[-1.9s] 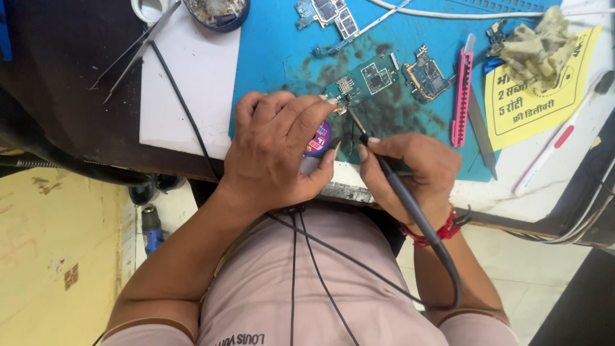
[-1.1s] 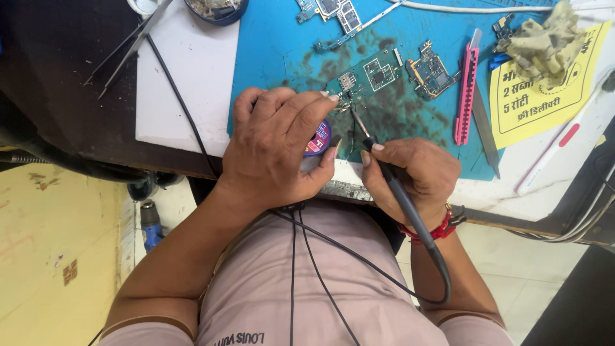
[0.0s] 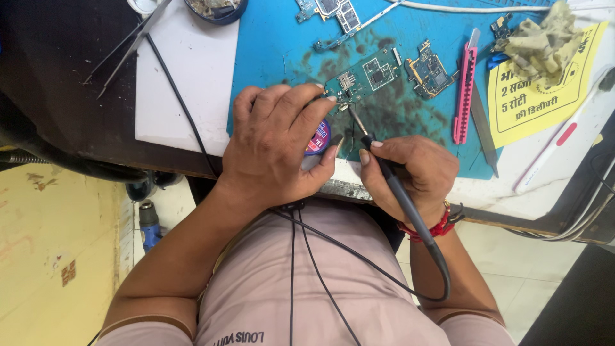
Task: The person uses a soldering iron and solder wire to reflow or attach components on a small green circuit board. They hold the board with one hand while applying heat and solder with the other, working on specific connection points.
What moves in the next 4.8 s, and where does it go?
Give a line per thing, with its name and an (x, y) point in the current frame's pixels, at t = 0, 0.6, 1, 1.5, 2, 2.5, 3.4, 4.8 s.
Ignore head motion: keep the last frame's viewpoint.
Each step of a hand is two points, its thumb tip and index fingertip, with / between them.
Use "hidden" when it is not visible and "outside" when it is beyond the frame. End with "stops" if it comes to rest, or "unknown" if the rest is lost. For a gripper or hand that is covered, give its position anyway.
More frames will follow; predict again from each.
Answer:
soldering iron: (392, 180) (391, 171) (387, 161) (390, 170) (392, 171) (379, 170) (370, 171) (376, 181)
purple solder wire spool: (313, 136) (310, 122) (304, 112) (315, 122) (314, 121) (301, 120) (296, 116) (308, 126)
left hand: (337, 152)/(335, 102) (332, 139)/(327, 94) (328, 128)/(320, 81) (337, 136)/(329, 89) (336, 136)/(330, 85) (325, 136)/(315, 83) (319, 131)/(309, 77) (330, 141)/(323, 92)
right hand: (368, 153)/(382, 149) (366, 145)/(381, 140) (359, 134)/(376, 128) (363, 143)/(378, 137) (365, 141)/(378, 137) (352, 141)/(365, 135) (341, 142)/(352, 136) (348, 152)/(360, 147)

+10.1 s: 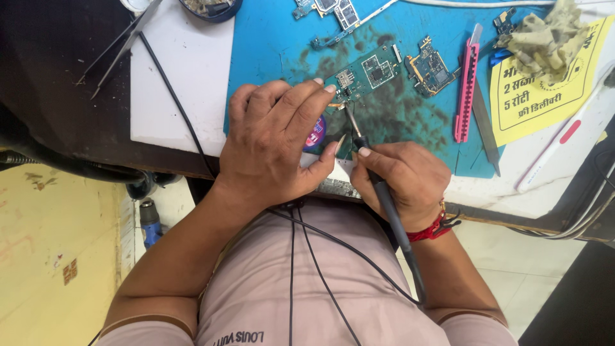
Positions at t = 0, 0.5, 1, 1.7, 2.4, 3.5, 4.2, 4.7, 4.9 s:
soldering iron: (381, 185) (382, 183) (377, 182) (371, 186) (364, 191) (353, 190) (346, 185) (342, 182) (337, 182)
purple solder wire spool: (308, 131) (308, 130) (301, 128) (287, 124) (279, 120) (252, 109) (234, 104) (227, 99) (216, 93)
left hand: (334, 144)/(330, 87) (334, 142)/(330, 84) (328, 141)/(323, 83) (318, 139)/(310, 73) (310, 136)/(300, 64) (292, 130)/(276, 44) (280, 125)/(259, 35) (271, 122)/(250, 29) (263, 119)/(239, 16)
right hand: (356, 156)/(365, 153) (358, 152)/(367, 151) (352, 152)/(361, 148) (342, 154)/(353, 150) (334, 156)/(339, 149) (320, 151)/(327, 143) (314, 140)/(320, 135) (309, 138)/(315, 133) (305, 138)/(309, 132)

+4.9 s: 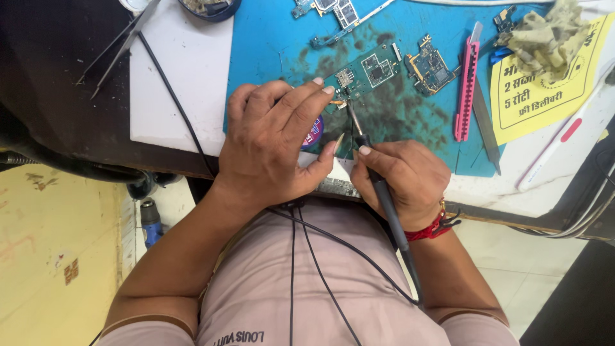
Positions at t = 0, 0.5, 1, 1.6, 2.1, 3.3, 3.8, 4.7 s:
soldering iron: (381, 184) (375, 183) (371, 180) (370, 181) (374, 185) (383, 188) (381, 205) (409, 200)
green circuit board: (352, 77) (352, 77) (352, 77) (352, 77) (352, 77) (352, 77) (352, 77) (328, 59)
purple solder wire spool: (307, 129) (294, 123) (284, 118) (281, 116) (286, 117) (316, 133) (295, 126) (208, 66)
left hand: (332, 143)/(329, 87) (324, 138)/(316, 77) (318, 134)/(310, 71) (315, 133)/(308, 66) (316, 134)/(307, 66) (343, 147)/(340, 93) (314, 139)/(313, 90) (299, 108)/(302, 55)
right hand: (357, 155)/(365, 153) (349, 152)/(358, 148) (344, 150)/(354, 145) (345, 146)/(354, 142) (343, 147)/(356, 144) (358, 160)/(365, 155) (358, 172)/(369, 171) (389, 150)/(406, 153)

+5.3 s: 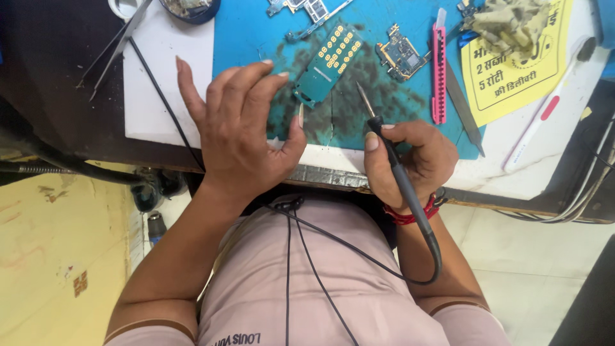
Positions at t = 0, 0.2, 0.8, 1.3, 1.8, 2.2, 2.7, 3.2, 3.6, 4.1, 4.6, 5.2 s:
soldering iron: (397, 168) (388, 162) (408, 158) (417, 159) (406, 156) (376, 168) (372, 165) stops
green circuit board: (328, 64) (326, 61) (325, 64) (313, 90) (298, 98) (294, 98) (294, 97) (294, 98) (294, 98) (294, 97) (293, 94) (294, 92)
left hand: (299, 114)/(282, 76) (300, 118)/(278, 86) (291, 109)/(325, 67) (330, 119)/(330, 63) (310, 115)/(298, 69) (301, 116)/(290, 83) (300, 113)/(289, 82) (300, 112)/(291, 83) (301, 112)/(294, 85) (299, 111)/(294, 84) (299, 108)/(293, 81) (296, 108)/(293, 77)
right hand: (376, 133)/(392, 130) (364, 130)/(380, 125) (387, 126)/(406, 124) (399, 128)/(417, 124) (383, 124)/(399, 120) (348, 140)/(361, 137) (344, 140)/(358, 137) (344, 140)/(357, 137) (345, 138)/(357, 137) (343, 137)/(355, 136) (346, 135)/(360, 134) (347, 133)/(361, 131)

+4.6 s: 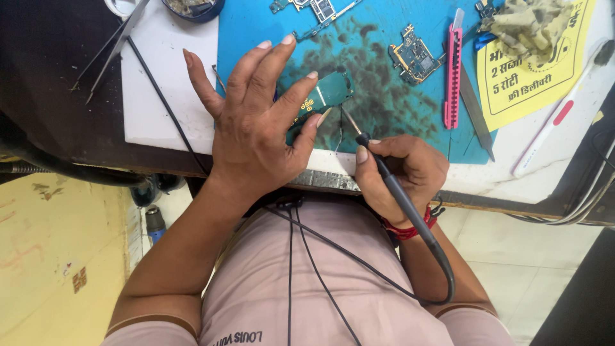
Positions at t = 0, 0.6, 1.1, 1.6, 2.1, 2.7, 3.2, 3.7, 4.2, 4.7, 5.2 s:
soldering iron: (389, 179) (390, 175) (390, 173) (389, 173) (389, 173) (389, 170) (390, 169) (388, 169) (388, 171) (383, 168) (381, 168)
right hand: (363, 147)/(378, 147) (365, 144)/(379, 144) (365, 142)/(380, 141) (364, 142)/(378, 142) (365, 142)/(378, 142) (365, 139)/(377, 139) (366, 139)/(377, 136) (364, 139)/(375, 137) (363, 140)/(376, 137) (358, 139)/(370, 135) (356, 141)/(367, 137)

